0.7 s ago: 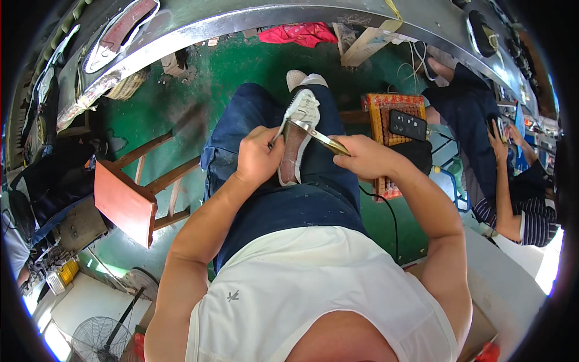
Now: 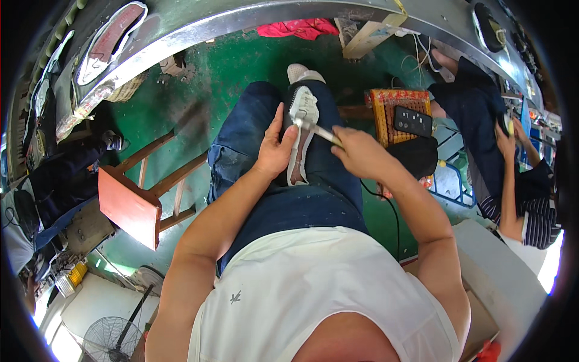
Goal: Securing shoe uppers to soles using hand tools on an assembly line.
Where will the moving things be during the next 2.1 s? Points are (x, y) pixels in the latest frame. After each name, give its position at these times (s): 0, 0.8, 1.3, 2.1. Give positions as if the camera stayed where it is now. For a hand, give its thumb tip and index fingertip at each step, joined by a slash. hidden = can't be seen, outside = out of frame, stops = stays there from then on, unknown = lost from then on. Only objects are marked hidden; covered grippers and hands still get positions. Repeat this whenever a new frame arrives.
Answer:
metal lasting pliers: (323, 133) (316, 107) (334, 144) (322, 150)
left hand: (295, 128)/(281, 106) (302, 133)/(293, 105) (302, 132)/(289, 103) (300, 164)/(278, 129)
right hand: (329, 152)/(336, 150) (324, 115)/(332, 131) (343, 166)/(344, 162) (332, 168)/(340, 171)

